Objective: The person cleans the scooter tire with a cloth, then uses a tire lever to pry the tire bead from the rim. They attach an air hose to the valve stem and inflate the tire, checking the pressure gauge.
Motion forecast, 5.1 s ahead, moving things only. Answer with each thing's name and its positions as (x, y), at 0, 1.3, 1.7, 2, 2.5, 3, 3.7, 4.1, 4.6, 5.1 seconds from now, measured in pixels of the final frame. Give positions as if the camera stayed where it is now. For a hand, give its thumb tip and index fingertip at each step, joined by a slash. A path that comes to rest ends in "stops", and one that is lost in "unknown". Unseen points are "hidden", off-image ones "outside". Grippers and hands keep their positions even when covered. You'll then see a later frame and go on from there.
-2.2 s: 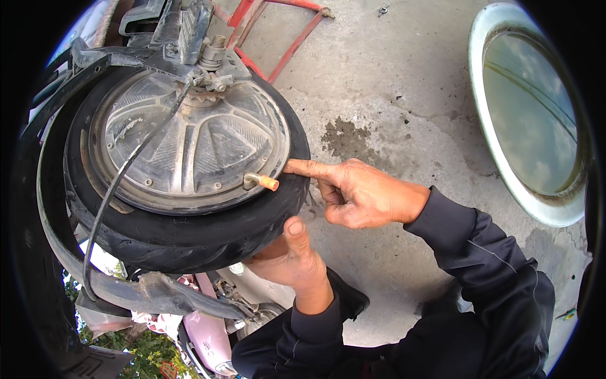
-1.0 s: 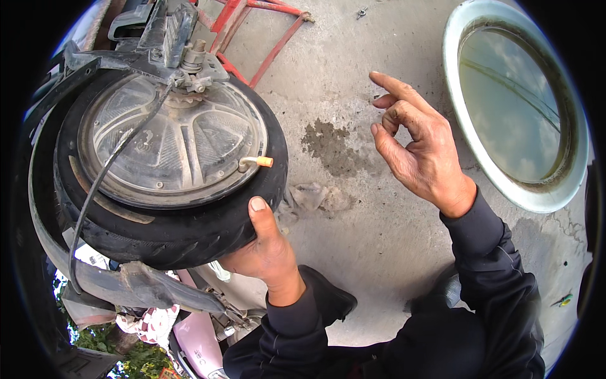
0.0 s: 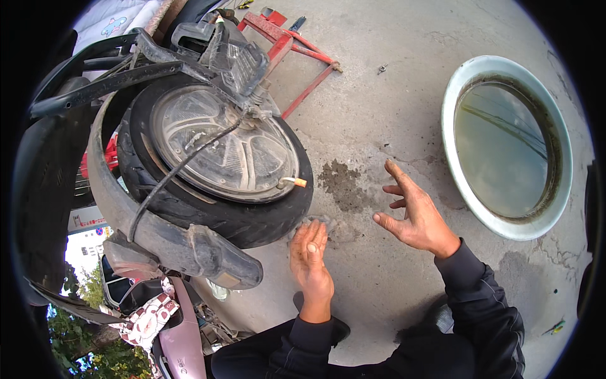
scooter wheel with black tire: (220, 153) (220, 153) (220, 153) (220, 153) (220, 153) (238, 147) (243, 145) stops
left hand: (306, 238)/(302, 220) (445, 119)/(480, 139) (462, 111)/(486, 133) (457, 108)/(477, 130) (342, 245)/(337, 227) (313, 246)/(316, 243) (285, 242)/(294, 232) (281, 238)/(288, 229) (270, 234)/(285, 228) (297, 249)/(294, 235)
right hand: (378, 219)/(390, 163) (506, 153)/(494, 152) (484, 146)/(482, 122) (474, 149)/(464, 118) (317, 179)/(325, 183) (308, 188)/(316, 192) (312, 175)/(322, 195) (300, 169)/(315, 187) (301, 171)/(316, 194) (296, 170)/(311, 192)

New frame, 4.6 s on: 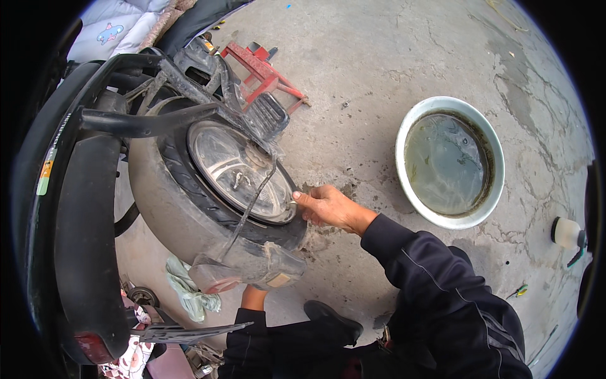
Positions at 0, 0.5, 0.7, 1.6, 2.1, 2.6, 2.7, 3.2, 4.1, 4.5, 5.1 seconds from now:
left hand: (254, 250)/(266, 244) (279, 261)/(274, 249) (281, 261)/(275, 251) (281, 264)/(273, 255) (282, 265)/(276, 255) (276, 266)/(268, 256) (276, 266)/(267, 257) (282, 263)/(274, 255) (282, 263)/(275, 255) (282, 256)/(276, 246) (287, 252)/(282, 237)
right hand: (295, 197)/(305, 213) (293, 197)/(303, 212) (295, 195)/(303, 215) (300, 210)/(305, 208) (294, 205)/(306, 205) (285, 194)/(296, 204) (291, 196)/(299, 201) (304, 207)/(290, 199) (301, 200)/(302, 178) (349, 179)/(350, 175) (360, 174)/(360, 162)

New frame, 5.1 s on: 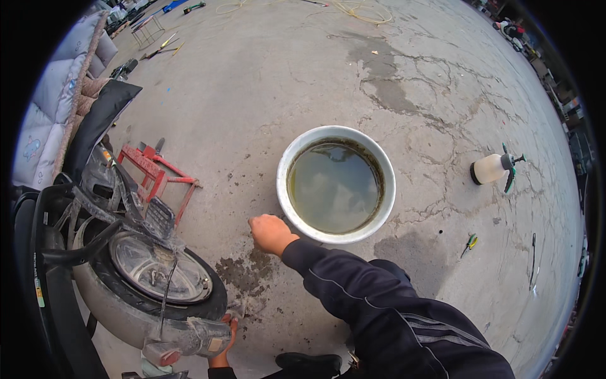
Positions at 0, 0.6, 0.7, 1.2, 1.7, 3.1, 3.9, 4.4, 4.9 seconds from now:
tire inflator with gauge, air hose and red chuck: outside outside outside outside outside outside (301, 2) outside outside
left hand: (235, 323)/(225, 312) (313, 329)/(346, 317) (315, 335)/(356, 320) outside/(254, 365) (312, 288)/(261, 259) outside outside outside outside
right hand: (258, 233)/(255, 222) (340, 356)/(335, 322) (365, 369)/(355, 336) (521, 293)/(524, 292) (552, 154)/(551, 157) outside (299, 4)/(301, 5) outside outside

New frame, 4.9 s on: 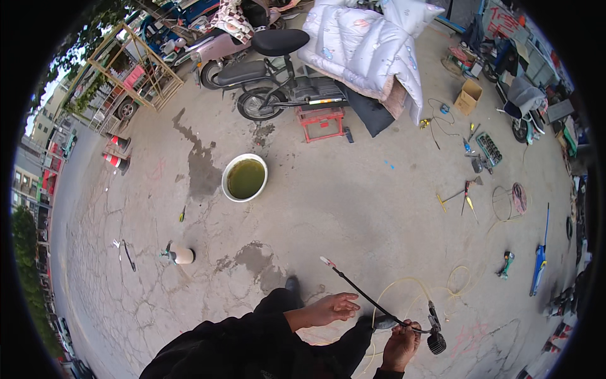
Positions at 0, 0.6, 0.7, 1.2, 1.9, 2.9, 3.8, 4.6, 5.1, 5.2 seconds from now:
tire inflator with gauge, air hose and red chuck: (377, 305) (213, 204) (197, 199) (157, 167) (171, 116) (214, 147) (237, 135) (254, 129) (254, 123) (253, 122)
left hand: (350, 309)/(356, 298) (203, 225)/(206, 218) (184, 221)/(186, 216) (136, 167)/(138, 158) (152, 87)/(155, 89) (220, 121)/(220, 122) (237, 131)/(239, 129) (247, 123)/(249, 126) (249, 121)/(257, 125) (251, 122)/(259, 125)
right hand: (409, 328)/(411, 325) (231, 192)/(230, 191) (219, 182)/(218, 182) (194, 166)/(195, 167) (186, 159)/(189, 159) (202, 175)/(199, 178) (234, 135)/(241, 139) (249, 128)/(249, 128) (254, 124)/(251, 124) (254, 124)/(251, 124)

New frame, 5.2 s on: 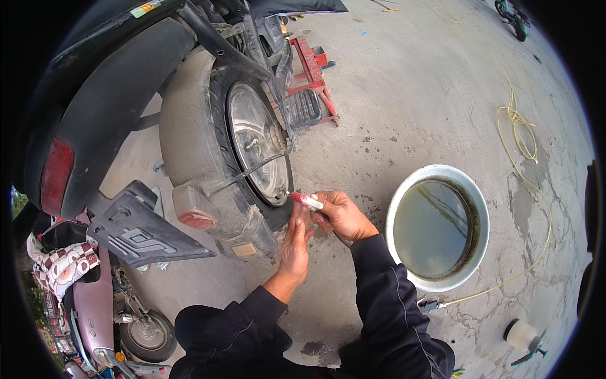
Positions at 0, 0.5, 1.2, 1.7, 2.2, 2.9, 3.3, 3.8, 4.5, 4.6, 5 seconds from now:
white water basin: (437, 227) (437, 227) (437, 227) (435, 228) (445, 208) (455, 165) (464, 162) stops
tire inflator with gauge, air hose and red chuck: (303, 199) (313, 187) (358, 231) (406, 316) (421, 296) (447, 245) (476, 234) (374, 121) (327, 193) (331, 192) (318, 182)
left hand: (294, 216)/(299, 203) (288, 200)/(298, 183) (313, 197)/(322, 186) (388, 247)/(388, 241) (397, 218)/(400, 217) (430, 185)/(421, 187) (340, 258)/(334, 245) (327, 209)/(318, 196) (290, 204)/(295, 193) (287, 202)/(291, 191) (284, 192)/(287, 185)
right hand: (311, 195)/(307, 211) (316, 199)/(317, 197) (355, 242)/(359, 243) (446, 289)/(440, 292) (459, 265)/(456, 267) (489, 207)/(486, 209) (518, 166)/(507, 171) (377, 130)/(372, 119) (337, 200)/(320, 174) (344, 198)/(327, 175) (322, 191)/(313, 176)

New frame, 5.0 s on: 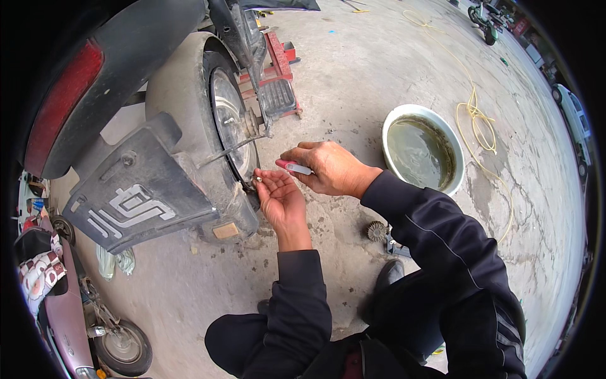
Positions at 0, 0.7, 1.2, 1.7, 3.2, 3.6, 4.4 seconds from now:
tire inflator with gauge, air hose and red chuck: (290, 167) (292, 170) (270, 191) (265, 185) (261, 186) stops
left hand: (253, 180)/(256, 173) (250, 188)/(252, 181) (257, 186)/(255, 183) (257, 187)/(255, 176) (253, 197)/(256, 177) (254, 193)/(261, 173) (265, 192)/(278, 179)
right hand: (294, 175)/(285, 161) (302, 184)/(297, 166) (288, 196)/(274, 187) (286, 192)/(273, 182) (273, 202)/(289, 191) (279, 198)/(286, 191) (277, 199)/(282, 193)

